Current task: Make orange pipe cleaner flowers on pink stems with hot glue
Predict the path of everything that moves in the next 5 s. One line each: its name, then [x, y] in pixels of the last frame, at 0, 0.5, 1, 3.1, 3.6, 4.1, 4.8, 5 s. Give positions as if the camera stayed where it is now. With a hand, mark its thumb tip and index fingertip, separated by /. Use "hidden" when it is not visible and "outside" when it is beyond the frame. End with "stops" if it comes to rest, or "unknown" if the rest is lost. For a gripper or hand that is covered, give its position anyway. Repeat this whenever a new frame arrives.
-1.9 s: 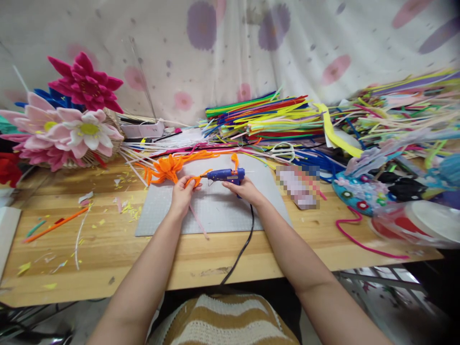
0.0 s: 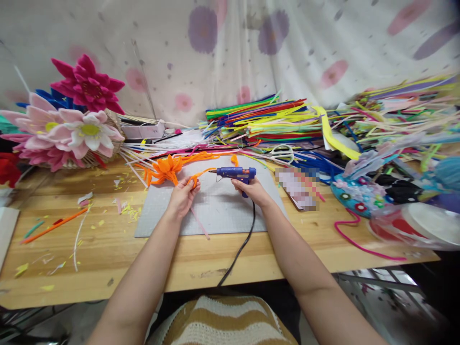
blue hot glue gun: [238, 173] [267, 165] [260, 168] [262, 171] stops
orange flower on pink stem: [168, 170] [168, 170] [168, 170] [194, 170] [194, 170] [192, 170] stops
orange pipe cleaner petal: [195, 178] [191, 175] [151, 171] hidden hidden hidden hidden hidden
left hand: [196, 179]/[193, 178] [191, 178]/[189, 175] [152, 170]/[152, 170] unknown
right hand: [231, 180]/[234, 185] [258, 167]/[259, 172] [257, 165]/[273, 157] [201, 182]/[199, 182] [200, 182]/[200, 183] [190, 181]/[197, 185] [189, 176]/[193, 182] [190, 181]/[193, 184]

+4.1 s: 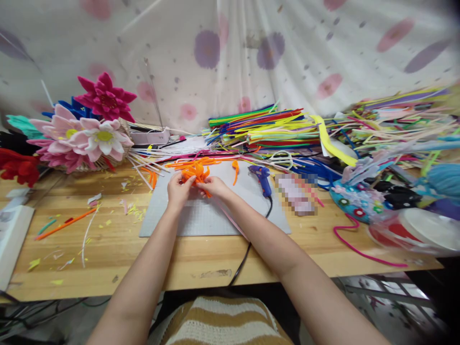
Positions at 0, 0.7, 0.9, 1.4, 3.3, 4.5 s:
orange flower on pink stem: [195, 173] [191, 171] [192, 171] [185, 170] [201, 176] [199, 171]
left hand: [194, 176]/[192, 175] [199, 175]/[200, 182] [200, 175]/[202, 178] [188, 174]/[197, 173] [203, 184]/[202, 187] [198, 180]/[203, 181]
right hand: [193, 184]/[199, 188] [192, 179]/[196, 184] [193, 183]/[196, 186] [224, 172]/[227, 184] [205, 179]/[204, 175] [211, 173]/[212, 173]

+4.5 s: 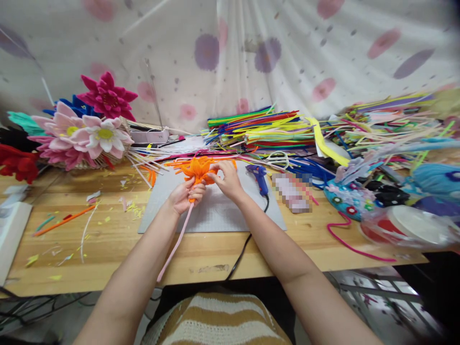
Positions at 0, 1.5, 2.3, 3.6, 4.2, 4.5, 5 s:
left hand: [197, 178]/[202, 179] [196, 173]/[210, 172] [202, 172]/[203, 173] [206, 179]/[205, 180] [208, 181]/[205, 186] [206, 185]/[206, 186] [201, 178]/[200, 178]
right hand: [209, 171]/[211, 172] [209, 175]/[211, 179] [205, 174]/[207, 174] [205, 175]/[206, 178] [205, 175]/[204, 177] [204, 178]/[207, 181] [199, 185]/[203, 184]

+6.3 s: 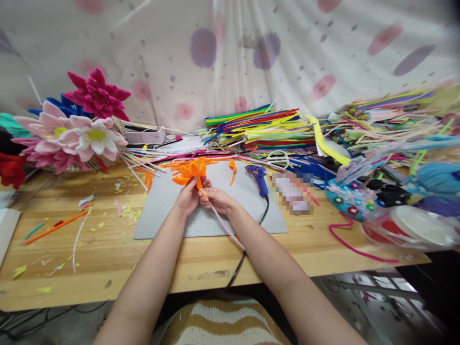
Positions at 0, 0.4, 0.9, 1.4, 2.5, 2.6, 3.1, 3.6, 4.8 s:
orange pipe cleaner petal: [233, 171] [233, 171] [233, 171] [233, 171] [233, 171] [233, 171] [233, 171] [233, 171] [204, 185]
right hand: [199, 192]/[201, 196] [199, 190]/[203, 195] [199, 177]/[199, 167] [199, 175]/[202, 170] [210, 170]/[212, 168] [211, 173]/[213, 173] [195, 194]/[197, 200] [194, 197]/[199, 203] [216, 187]/[214, 188]

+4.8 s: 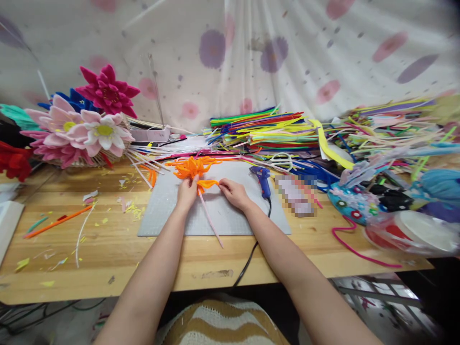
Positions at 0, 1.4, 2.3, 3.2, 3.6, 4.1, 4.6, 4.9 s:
blue hot glue gun: [262, 175] [262, 175] [261, 174] [262, 175] [262, 175] [261, 175] [248, 178] [243, 182]
left hand: [199, 176]/[200, 181] [209, 182]/[206, 178] [214, 184]/[208, 182] [211, 185]/[207, 181] [210, 183]/[206, 180] [211, 184]/[207, 181] stops
right hand: [220, 186]/[218, 187] [240, 192]/[236, 194] [251, 184]/[260, 188] [212, 173]/[217, 177] [224, 173]/[223, 181] [255, 182]/[262, 181] [244, 185]/[243, 191] [238, 189]/[241, 193]

